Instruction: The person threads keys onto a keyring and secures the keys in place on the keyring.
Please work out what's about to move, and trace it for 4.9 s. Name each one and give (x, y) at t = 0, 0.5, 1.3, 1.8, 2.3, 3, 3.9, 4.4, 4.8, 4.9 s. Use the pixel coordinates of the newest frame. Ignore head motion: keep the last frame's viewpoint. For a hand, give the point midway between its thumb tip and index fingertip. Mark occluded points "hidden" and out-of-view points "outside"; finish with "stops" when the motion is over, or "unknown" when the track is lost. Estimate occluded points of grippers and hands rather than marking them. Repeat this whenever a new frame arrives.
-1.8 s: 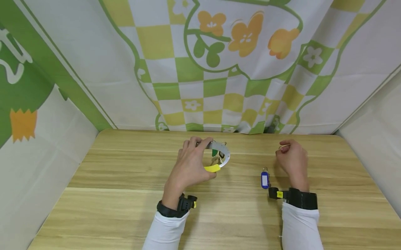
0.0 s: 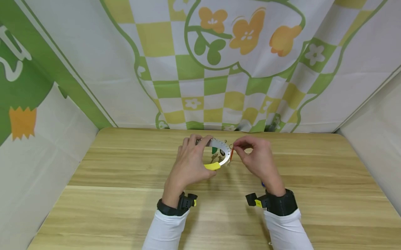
key with red tag: (231, 156) (233, 153) (232, 154) (231, 158) (231, 159) hidden (229, 163) stops

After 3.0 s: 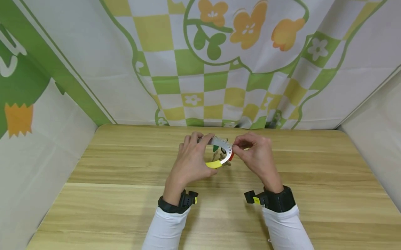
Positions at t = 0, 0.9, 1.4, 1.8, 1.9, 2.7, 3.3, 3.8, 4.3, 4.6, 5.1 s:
key with red tag: hidden (230, 160) (229, 162) (228, 161) (228, 160) (227, 157) (226, 156) (222, 153) (224, 156) (223, 149) (228, 162)

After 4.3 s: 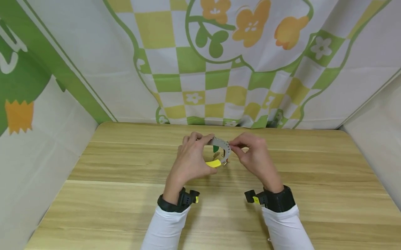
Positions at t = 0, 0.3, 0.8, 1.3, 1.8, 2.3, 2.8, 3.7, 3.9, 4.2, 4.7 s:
metal key organizer ring with yellow grip: (214, 151) (214, 147) (213, 154) (214, 149) (215, 152) (214, 152) (218, 150) (223, 145) stops
key with red tag: (225, 156) (224, 148) (229, 161) (224, 151) (228, 158) (225, 157) (233, 157) (229, 144) (236, 149) (229, 150) (231, 148)
left hand: (210, 151) (210, 148) (209, 153) (210, 150) (212, 153) (210, 152) (215, 150) (218, 145) stops
right hand: (223, 145) (223, 139) (222, 148) (222, 142) (223, 146) (221, 142) (228, 139) (231, 134) stops

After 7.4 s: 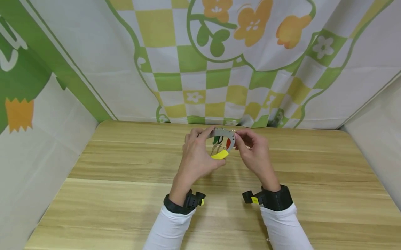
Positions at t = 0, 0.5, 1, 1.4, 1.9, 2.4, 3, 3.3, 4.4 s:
key with red tag: (228, 144) (231, 148) (231, 146) (236, 153) (238, 156) (232, 149) (232, 147) (232, 148) (233, 151)

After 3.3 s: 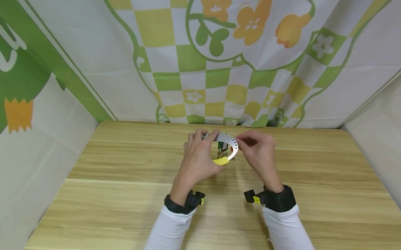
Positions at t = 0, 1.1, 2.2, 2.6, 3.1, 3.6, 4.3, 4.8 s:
key with red tag: (232, 148) (232, 150) (230, 146) (230, 147) (229, 149) (231, 150) (224, 143) (226, 144)

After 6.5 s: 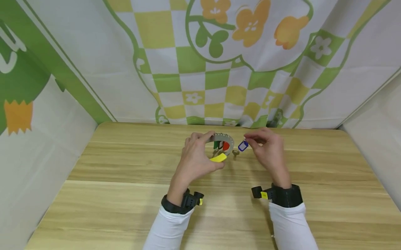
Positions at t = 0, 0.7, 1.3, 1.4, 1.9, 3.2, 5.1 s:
key with blue tag: (242, 147) (232, 147) (232, 148) (232, 150) (231, 152) (231, 153) hidden
right hand: (240, 137) (231, 138) (230, 139) (230, 139) (229, 140) (229, 142) unknown

